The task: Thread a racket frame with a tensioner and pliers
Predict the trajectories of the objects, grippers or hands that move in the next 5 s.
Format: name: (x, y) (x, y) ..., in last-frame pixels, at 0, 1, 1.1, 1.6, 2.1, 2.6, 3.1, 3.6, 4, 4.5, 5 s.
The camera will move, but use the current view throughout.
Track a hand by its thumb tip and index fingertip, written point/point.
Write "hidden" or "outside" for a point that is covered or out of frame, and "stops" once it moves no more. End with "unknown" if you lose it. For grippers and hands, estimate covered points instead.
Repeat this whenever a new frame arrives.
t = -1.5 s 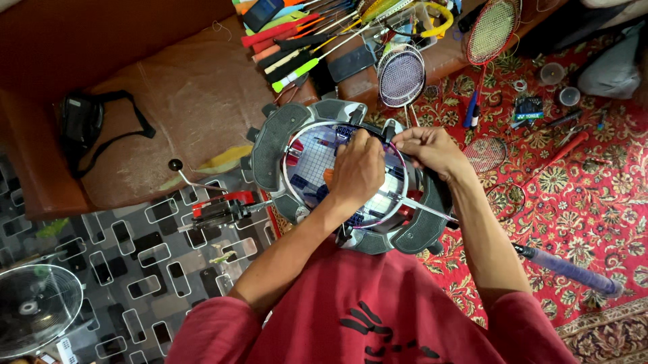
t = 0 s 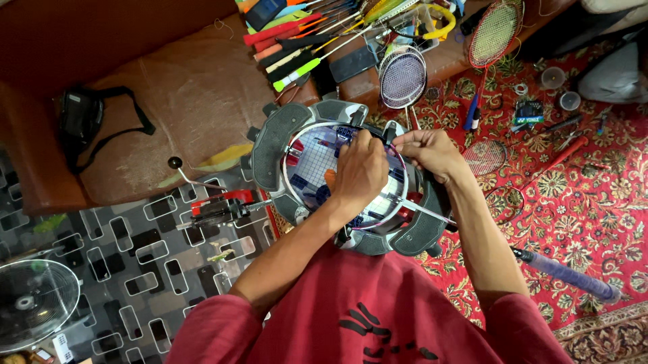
white and purple badminton racket with blue grip: (346, 176) (347, 176) (347, 176) (348, 177) (348, 175) (345, 177) (345, 180) (346, 190) stops
orange-handled awl: (332, 182) (332, 182) (332, 182) (332, 182) (332, 182) (332, 182) (301, 257) (442, 272) (396, 242) (358, 217) (358, 217)
left hand: (382, 156)/(377, 156) (368, 140)/(364, 141) (348, 138)/(345, 138) (281, 144)/(274, 131) (269, 153)/(268, 136) (279, 197)/(269, 182) (314, 265)/(304, 243) (344, 303)/(345, 278) (368, 310)/(369, 285) (390, 311)/(392, 286) (382, 279)/(385, 259)
right hand: (394, 149)/(394, 142) (418, 124)/(413, 127) (415, 123)/(412, 126) (403, 151)/(401, 151) (414, 144)/(402, 147) (419, 125)/(413, 118) (353, 217)/(352, 202) (448, 232)/(460, 226) (406, 242)/(402, 236) (410, 230)/(410, 218) (415, 230)/(420, 216)

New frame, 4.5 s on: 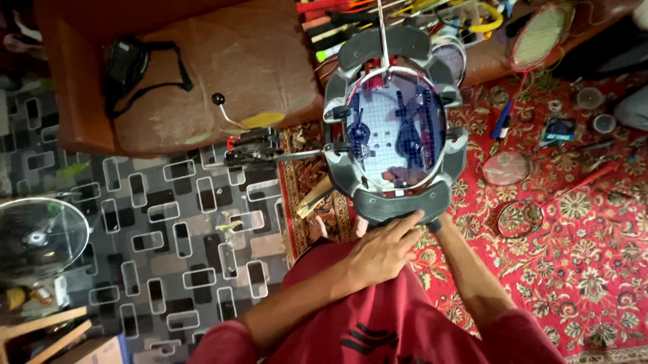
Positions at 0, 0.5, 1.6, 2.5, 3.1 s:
white and purple badminton racket with blue grip: (395, 128) (395, 127) (384, 125) (384, 125) (387, 116)
gray stringing machine turntable: (395, 127) (394, 126) (382, 125) (382, 125) (387, 119)
left hand: (418, 253)/(422, 229) (415, 220)/(420, 200) (302, 219)/(302, 183) (269, 252)/(282, 206) (266, 186)/(259, 154)
right hand: (437, 201)/(439, 189) (440, 206)/(448, 193) (340, 228)/(337, 220) (248, 229)/(267, 202) (334, 166)/(354, 163)

